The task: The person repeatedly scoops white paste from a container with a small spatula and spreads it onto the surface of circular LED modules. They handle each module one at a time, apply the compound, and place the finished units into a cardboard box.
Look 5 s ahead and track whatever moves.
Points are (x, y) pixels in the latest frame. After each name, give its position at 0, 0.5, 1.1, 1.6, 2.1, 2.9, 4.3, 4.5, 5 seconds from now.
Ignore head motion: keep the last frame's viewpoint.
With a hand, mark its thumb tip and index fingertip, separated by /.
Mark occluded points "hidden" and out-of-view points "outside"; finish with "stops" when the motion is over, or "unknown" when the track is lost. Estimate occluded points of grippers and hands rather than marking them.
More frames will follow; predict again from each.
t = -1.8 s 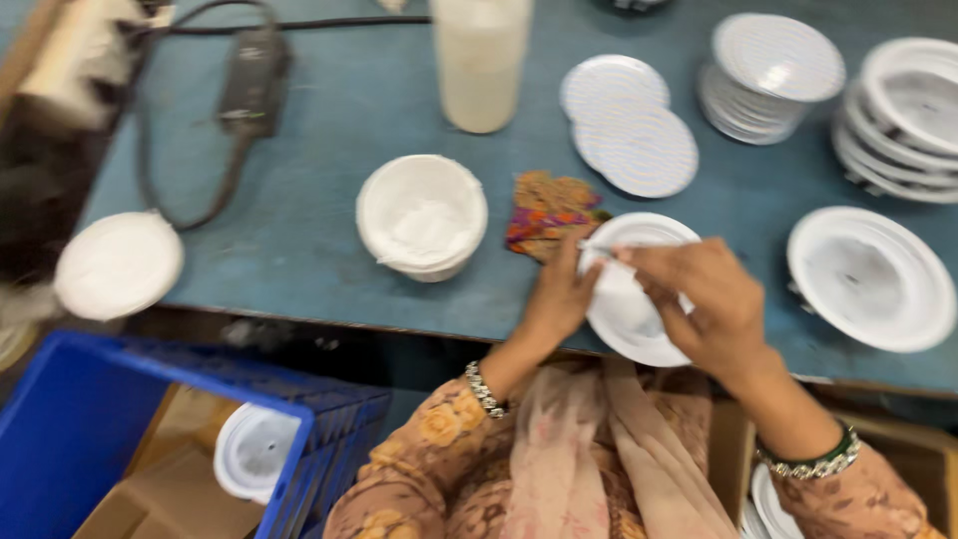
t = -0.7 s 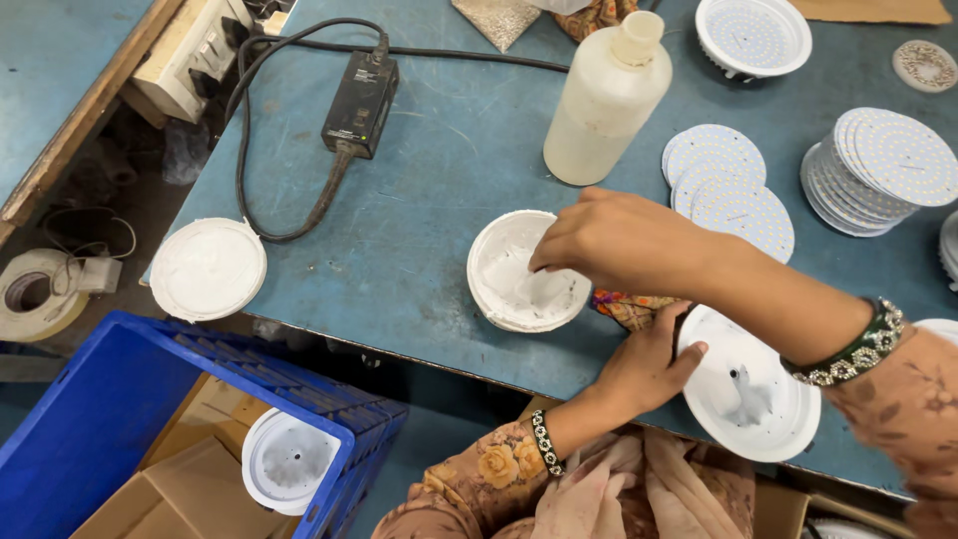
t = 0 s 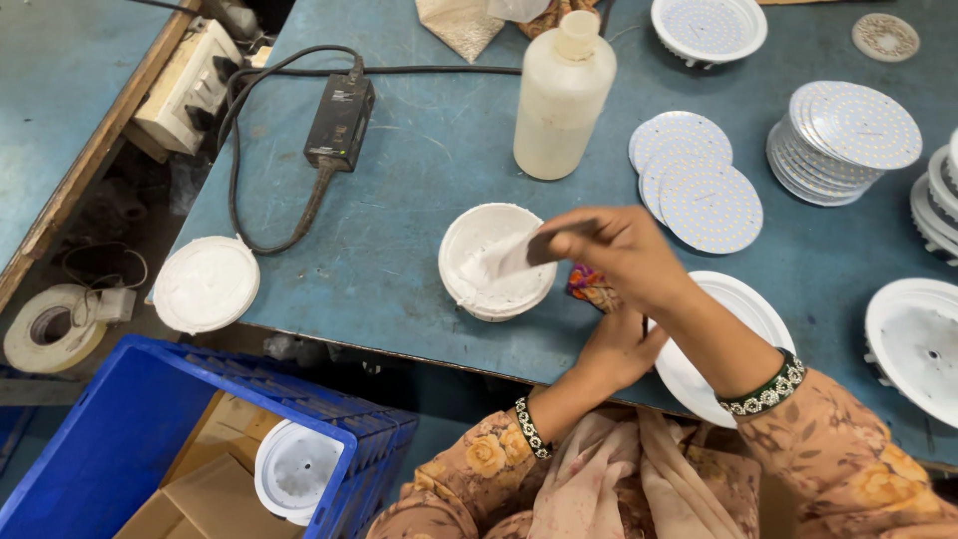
small flat metal spatula: (539, 249) (807, 330) (751, 355) (723, 300) (751, 331) (744, 380) (816, 359) (846, 369) (851, 367)
white round lamp housing: (721, 347) (723, 353) (729, 354) (729, 344) (731, 341) (731, 337) (738, 336) (761, 344) (761, 344)
left hand: (670, 322)/(656, 295) (674, 305)/(669, 299) (674, 314)/(671, 296) (672, 308)/(668, 287) (675, 310)/(672, 287) (674, 306)/(668, 283) (680, 315)/(668, 297) (702, 292)/(675, 276) (739, 246)/(741, 159)
right hand: (560, 243)/(543, 236) (826, 338)/(815, 321) (743, 395)/(741, 360) (770, 318)/(732, 297) (799, 355)/(763, 331) (778, 418)/(759, 381) (833, 376)/(832, 357) (873, 376)/(858, 360) (878, 376)/(864, 354)

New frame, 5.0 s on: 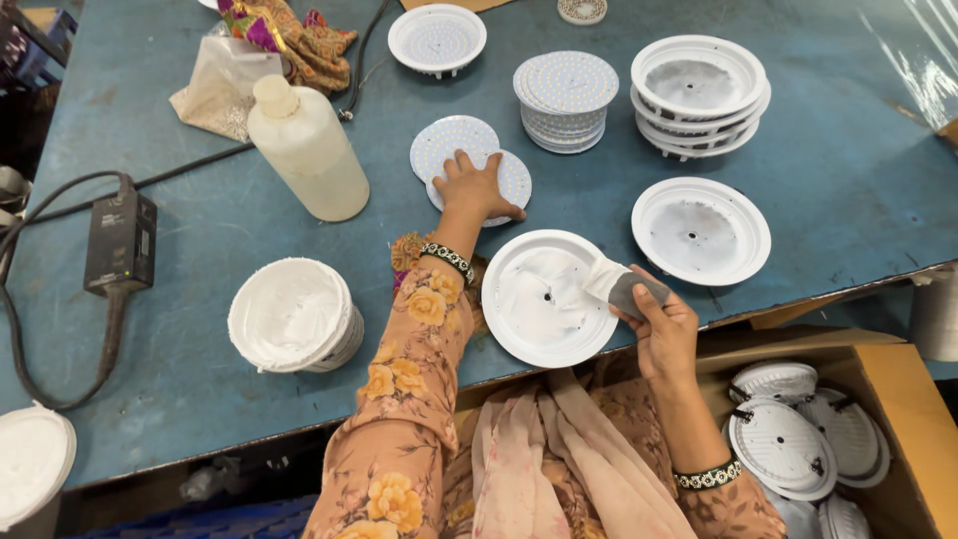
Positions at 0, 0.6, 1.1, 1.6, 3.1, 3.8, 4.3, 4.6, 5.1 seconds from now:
small flat metal spatula: (624, 287) (591, 286) (508, 320) (519, 336) (528, 289) (502, 332) (522, 303) (511, 304) (508, 314)
round LED circuit board: (486, 186) (464, 257) (491, 303) (477, 298) (499, 332) (499, 334) (491, 335) (487, 335) (484, 331)
left hand: (523, 222)/(497, 151) (408, 254)/(456, 195) (429, 279)/(494, 234) (420, 282)/(466, 239) (449, 316)/(498, 267) (450, 312)/(499, 269) (436, 324)/(499, 260) (444, 327)/(494, 262) (440, 301)/(488, 263)
right hand: (640, 287)/(631, 272) (612, 292)/(601, 272) (540, 338)/(521, 323) (562, 346)/(536, 331) (560, 296)/(542, 280) (544, 351)/(523, 338) (563, 322)/(545, 303) (545, 327)/(531, 310) (538, 333)/(525, 319)

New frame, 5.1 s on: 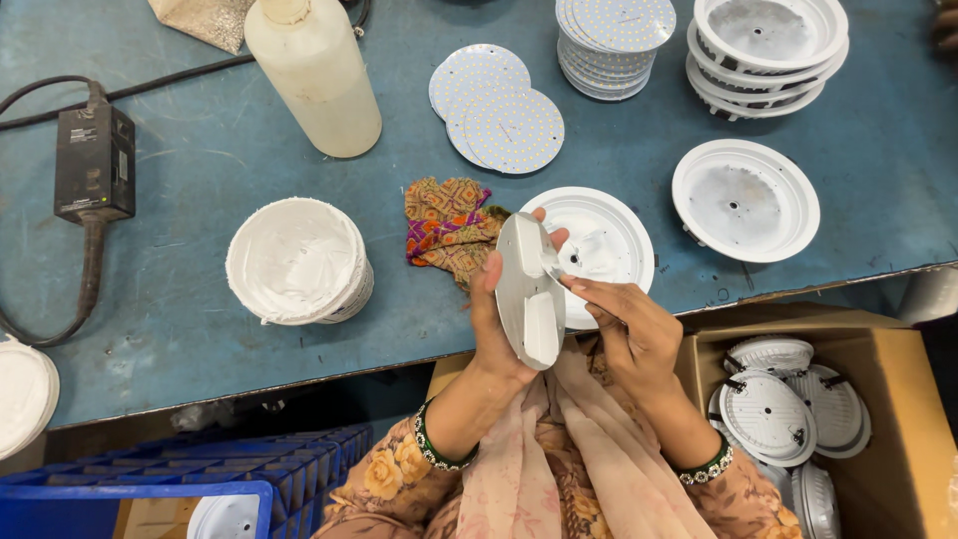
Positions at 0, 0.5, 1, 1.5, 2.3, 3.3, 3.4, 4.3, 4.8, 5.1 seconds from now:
small flat metal spatula: (558, 274) (563, 308) (563, 311) (524, 275) (550, 242) (516, 334) (541, 340) (518, 325) (548, 287) (513, 323)
left hand: (487, 256)/(535, 214) (477, 250)/(513, 206) (488, 257)/(536, 212) (476, 258)/(519, 204) (489, 284)/(524, 210) (459, 255)/(493, 206) (459, 257)/(496, 205) (465, 262)/(511, 206) (466, 278)/(511, 206) (460, 275)/(507, 206)
right hand: (591, 297)/(579, 281) (607, 319)/(588, 300) (606, 337)/(580, 312) (570, 316)/(536, 286) (592, 262)/(581, 238) (562, 363)/(540, 346) (583, 348)/(563, 330) (564, 354)/(544, 333) (594, 309)/(576, 285) (564, 340)/(546, 314)

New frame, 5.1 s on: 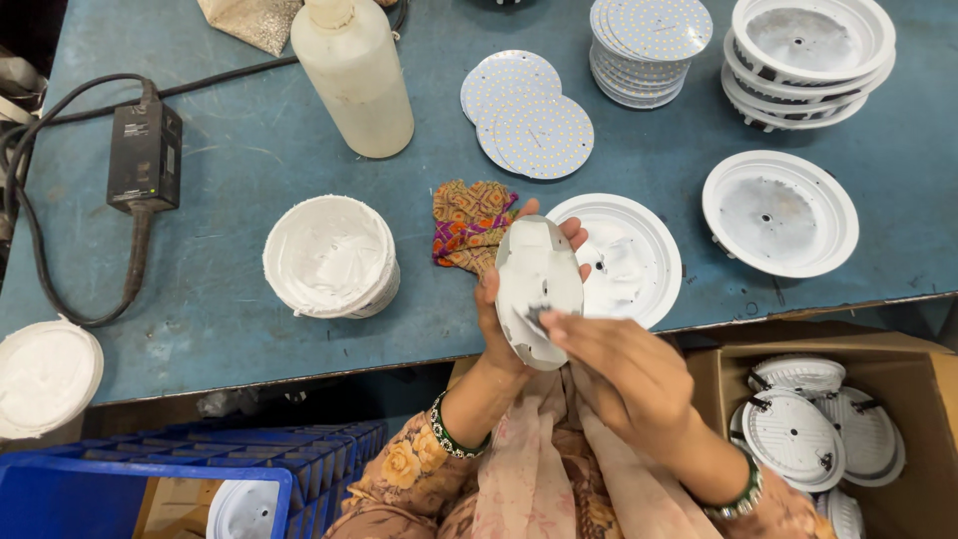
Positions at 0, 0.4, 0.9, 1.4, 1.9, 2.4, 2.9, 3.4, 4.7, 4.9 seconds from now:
small flat metal spatula: (536, 320) (562, 341) (582, 347) (731, 280) (744, 264) (737, 263) (690, 261) (728, 245) (712, 246) (717, 240)
white round lamp housing: (609, 264) (609, 264) (609, 264) (609, 264) (621, 259) (579, 142) (550, 179) (541, 91) outside outside
round LED circuit board: (539, 292) (540, 294) (532, 274) (629, 245) (619, 258) (581, 148) (549, 182) (542, 96) outside outside
small colourful patterned cloth: (472, 225) (472, 225) (472, 225) (472, 225) (497, 212) (515, 232) (485, 196) (513, 207) (505, 47) (491, 78)
left hand: (485, 272)/(534, 206) (485, 273)/(532, 207) (471, 251)/(518, 195) (657, 286)/(649, 196) (573, 239)/(548, 230) (519, 173)/(521, 161) (509, 223)/(505, 193) (481, 137)/(480, 131) (510, 65)/(495, 33) (496, 48)/(476, 29)
right hand: (587, 340)/(570, 313) (584, 360)/(582, 338) (620, 363)/(613, 350) (767, 290)/(767, 272) (772, 264)/(770, 248) (762, 263)/(762, 250) (706, 260)/(705, 252) (754, 245)/(751, 234) (738, 240)/(732, 228) (743, 235)/(739, 220)

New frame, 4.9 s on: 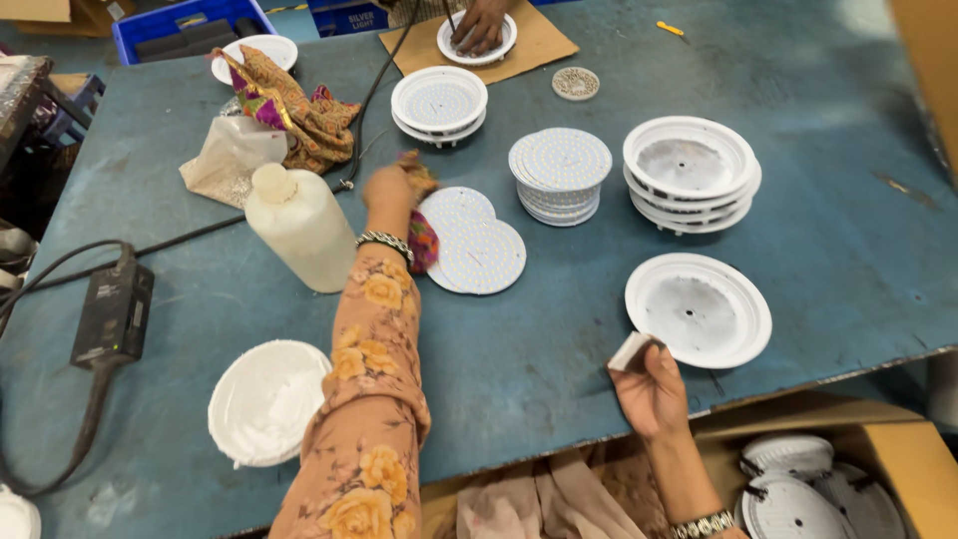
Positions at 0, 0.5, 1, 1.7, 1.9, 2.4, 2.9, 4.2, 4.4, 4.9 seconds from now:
small flat metal spatula: (633, 353) (639, 365) (674, 373) (445, 385) (456, 378) (518, 392) (234, 413) (242, 419) (225, 453) (294, 344)
white round lamp housing: (698, 310) (698, 310) (659, 307) (486, 387) (487, 390) (492, 383) (506, 386) (503, 378) (511, 372) (502, 377)
small colourful patterned cloth: (421, 217) (352, 216) stops
left hand: (429, 188)/(411, 174) (439, 191)/(436, 188) (614, 300)/(598, 282) (423, 380)/(431, 359) (422, 381)/(424, 361) (424, 376)/(425, 356) (445, 385)/(438, 365) (440, 389)/(429, 362) (451, 387)/(444, 376) (441, 387)/(427, 359)
right hand: (654, 348)/(649, 333) (661, 361)/(654, 344) (703, 378)/(692, 362) (480, 395)/(454, 382) (489, 404)/(455, 392) (554, 402)/(524, 387) (264, 405)/(236, 404) (255, 415)/(239, 413) (243, 433)/(231, 438) (299, 327)/(302, 327)

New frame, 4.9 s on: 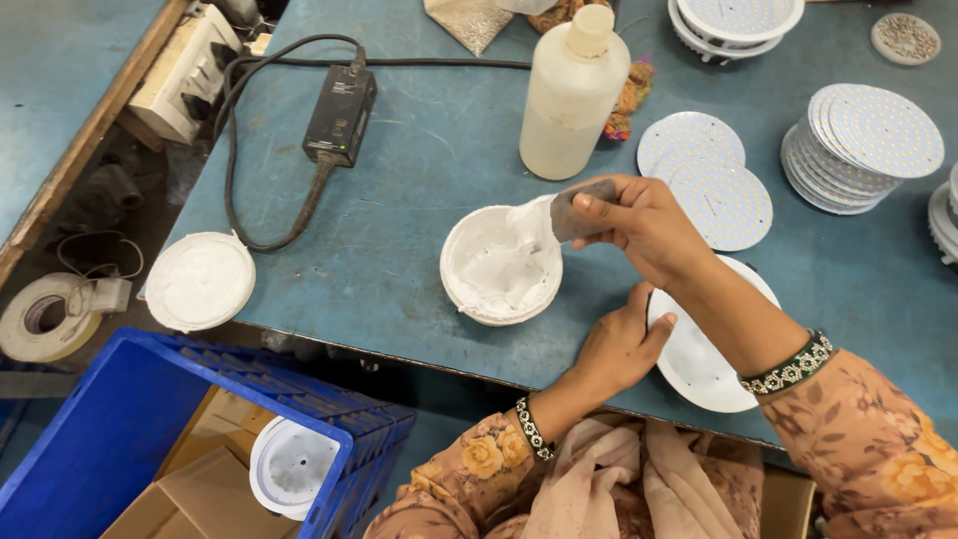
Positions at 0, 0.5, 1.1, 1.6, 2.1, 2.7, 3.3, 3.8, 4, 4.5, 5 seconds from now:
small flat metal spatula: (561, 214) (619, 210) (736, 295) (706, 281) (723, 289) (742, 340) (725, 355) (668, 300) (674, 335) (702, 288) (760, 310)
white round lamp housing: (714, 334) (721, 339) (702, 319) (706, 321) (707, 322) (706, 321) (705, 322) (705, 318) (702, 321) (700, 320) (697, 312)
left hand: (669, 318)/(649, 283) (677, 318)/(661, 277) (656, 294)/(653, 275) (656, 301)/(651, 269) (654, 300)/(652, 268) (652, 300)/(651, 269) (651, 298)/(649, 269) (647, 288)/(652, 263) (646, 288)/(649, 264) (643, 288)/(651, 266) (639, 289)/(641, 266)
right hand: (584, 199)/(569, 200) (656, 195)/(636, 192) (754, 310)/(750, 291) (724, 304)/(717, 283) (760, 313)/(734, 291) (775, 363)/(753, 335) (765, 387)/(734, 355) (696, 327)/(672, 302) (713, 369)/(679, 341) (728, 312)/(708, 288) (793, 348)/(778, 315)

